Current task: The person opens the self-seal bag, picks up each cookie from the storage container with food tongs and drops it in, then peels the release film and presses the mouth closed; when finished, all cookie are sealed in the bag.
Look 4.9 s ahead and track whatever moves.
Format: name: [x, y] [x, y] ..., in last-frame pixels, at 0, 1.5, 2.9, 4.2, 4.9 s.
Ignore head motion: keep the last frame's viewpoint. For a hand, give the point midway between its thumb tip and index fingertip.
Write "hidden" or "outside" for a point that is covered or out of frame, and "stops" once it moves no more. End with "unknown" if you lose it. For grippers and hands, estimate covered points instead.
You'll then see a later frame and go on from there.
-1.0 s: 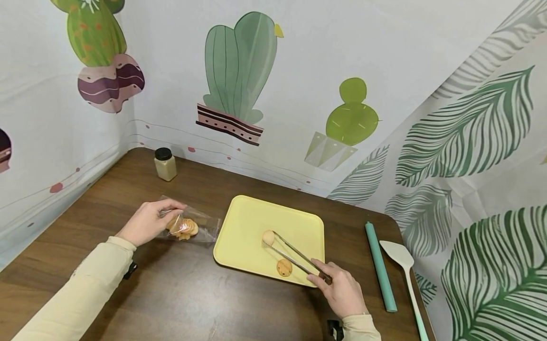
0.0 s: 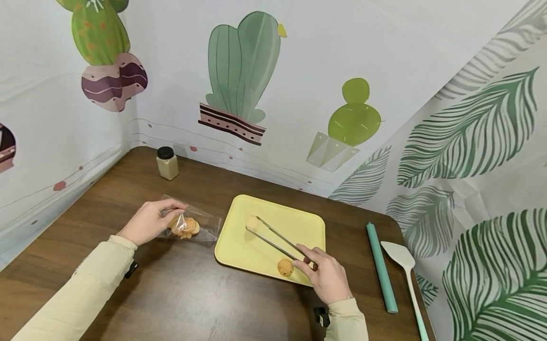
metal food tongs: [281, 243] [239, 239] [219, 230] [249, 238] [287, 250]
pale round cookie: [251, 223] [206, 226] [187, 219] hidden hidden
right hand: [296, 255] [254, 248] [234, 237] [264, 246] [302, 261]

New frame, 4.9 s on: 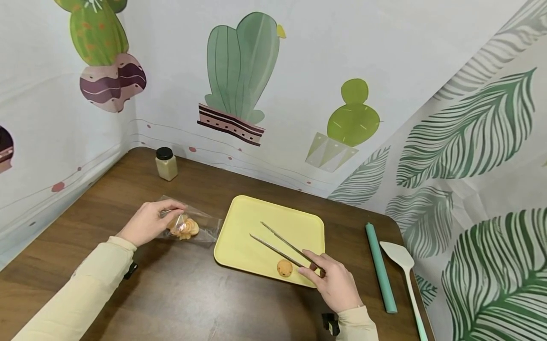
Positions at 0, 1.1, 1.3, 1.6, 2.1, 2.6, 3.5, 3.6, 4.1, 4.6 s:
metal food tongs: [286, 251] [318, 271] [320, 274] [320, 277] [317, 281] stops
right hand: [301, 262] [329, 285] [332, 288] [331, 291] [330, 293] stops

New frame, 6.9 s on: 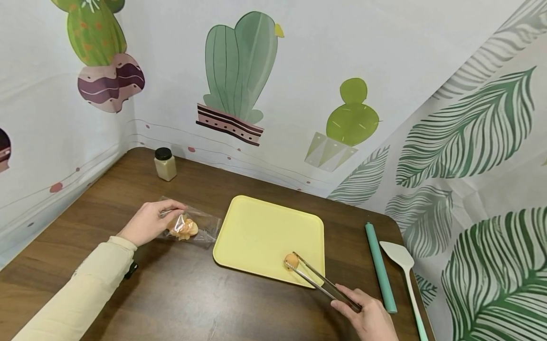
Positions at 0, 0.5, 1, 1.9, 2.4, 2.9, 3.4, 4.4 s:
metal food tongs: [324, 283] [324, 276] [319, 265] [284, 249] [259, 242] [244, 243] [236, 239] [219, 232]
golden chocolate chip cookie: [291, 260] [292, 251] [290, 237] [254, 225] [228, 223] [212, 226] [205, 227] [189, 222]
right hand: [334, 295] [335, 289] [331, 280] [297, 261] [272, 254] [257, 251] [247, 246] [233, 238]

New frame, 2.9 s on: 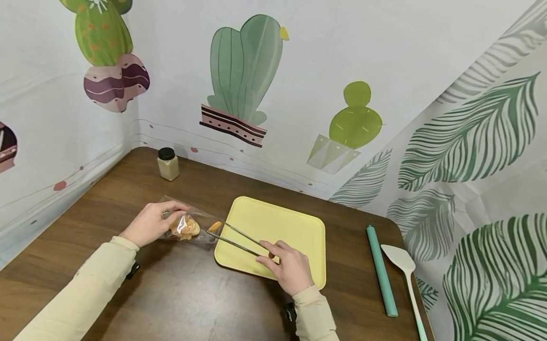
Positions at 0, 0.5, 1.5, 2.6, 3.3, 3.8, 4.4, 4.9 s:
metal food tongs: [246, 243] [238, 241] [221, 234] [248, 241] [336, 235] [349, 247] [350, 260] [347, 263]
golden chocolate chip cookie: [215, 226] [207, 227] [191, 222] [199, 235] stops
right hand: [259, 252] [249, 247] [235, 239] [267, 248] [345, 252] [360, 265] [358, 279] [353, 284]

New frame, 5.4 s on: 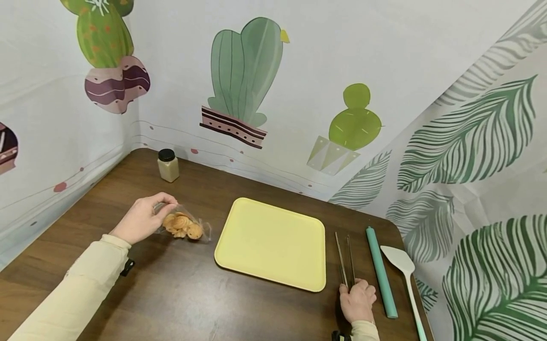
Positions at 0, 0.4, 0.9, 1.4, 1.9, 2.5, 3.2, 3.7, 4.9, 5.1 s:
metal food tongs: [347, 265] [347, 267] [345, 268] [348, 286] stops
golden chocolate chip cookie: [194, 231] [193, 231] [192, 232] [192, 233] [191, 234] [188, 234] [189, 231] [195, 227] [190, 221] [188, 220]
left hand: [176, 206] [174, 206] [173, 207] [174, 208] [173, 208] [173, 206] [170, 203] [174, 197] [151, 210] [142, 203]
right hand: [353, 286] [352, 287] [351, 286] [349, 270] [286, 243] [220, 238] [214, 229] [212, 231] [207, 195] [205, 194]

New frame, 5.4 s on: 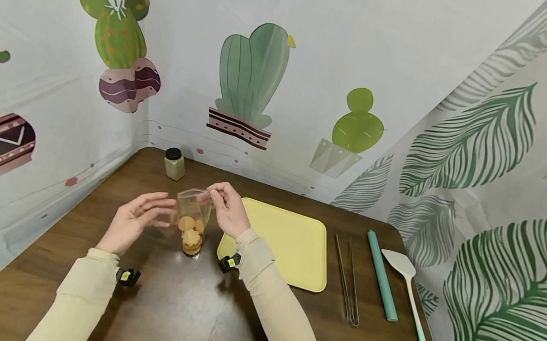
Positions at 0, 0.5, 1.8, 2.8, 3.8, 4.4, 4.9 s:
left hand: [165, 202] [185, 208] [187, 209] [168, 199] [168, 204] [167, 207] [169, 202]
right hand: [209, 191] [203, 193] [196, 214] [212, 206] [216, 209] [219, 205] [222, 203]

